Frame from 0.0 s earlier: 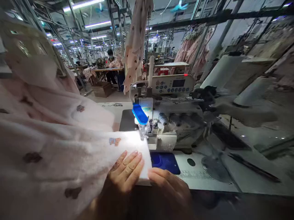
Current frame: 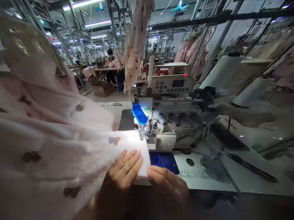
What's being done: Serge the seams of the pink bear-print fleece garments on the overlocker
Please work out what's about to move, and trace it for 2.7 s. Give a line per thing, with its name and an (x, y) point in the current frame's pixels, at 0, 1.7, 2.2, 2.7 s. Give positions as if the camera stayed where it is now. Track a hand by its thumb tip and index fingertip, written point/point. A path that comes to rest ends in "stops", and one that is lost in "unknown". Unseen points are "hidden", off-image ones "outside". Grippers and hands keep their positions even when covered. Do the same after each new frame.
pink bear-print fleece garment on clip hanger: (64, 153) hidden (72, 137) (72, 137)
left hand: (134, 174)/(142, 163) (120, 124)/(117, 112) unknown

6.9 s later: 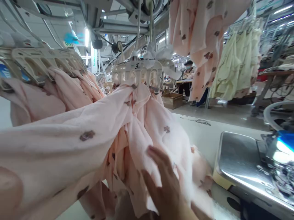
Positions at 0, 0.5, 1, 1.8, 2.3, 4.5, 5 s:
pink bear-print fleece garment on clip hanger: (124, 134) (135, 139) (147, 144) (168, 138) (170, 133) (176, 147) (187, 140)

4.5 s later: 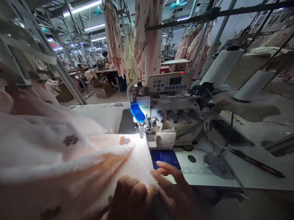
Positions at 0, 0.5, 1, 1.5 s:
pink bear-print fleece garment on clip hanger: (64, 162) (71, 148) (78, 146) (81, 148)
left hand: (143, 189)/(150, 188) (138, 153)/(143, 137) (141, 165)/(144, 147) (129, 151)/(139, 137)
right hand: (157, 185)/(150, 177) (156, 178)/(151, 176) (154, 159)/(148, 159) (151, 146)/(146, 145)

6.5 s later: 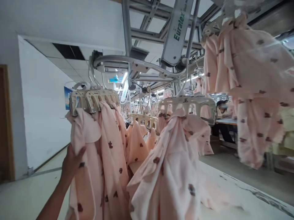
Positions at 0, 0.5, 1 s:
pink bear-print fleece garment on clip hanger: (86, 165) (84, 155) (81, 151)
left hand: (84, 147)/(77, 146) (80, 110)/(75, 110) (82, 113)/(79, 113)

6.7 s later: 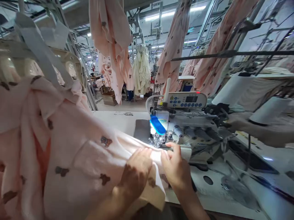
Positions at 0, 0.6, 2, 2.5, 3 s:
pink bear-print fleece garment on clip hanger: (78, 156) (86, 148) (95, 152) (96, 155) (91, 154)
left hand: (148, 163)/(154, 159) (149, 148)/(147, 154) (155, 189)/(163, 184) (161, 206)/(165, 198) (160, 192)/(165, 181)
right hand: (164, 151)/(165, 147) (163, 162)/(162, 167) (160, 189)/(158, 201) (173, 200)/(169, 219) (177, 196)/(168, 197)

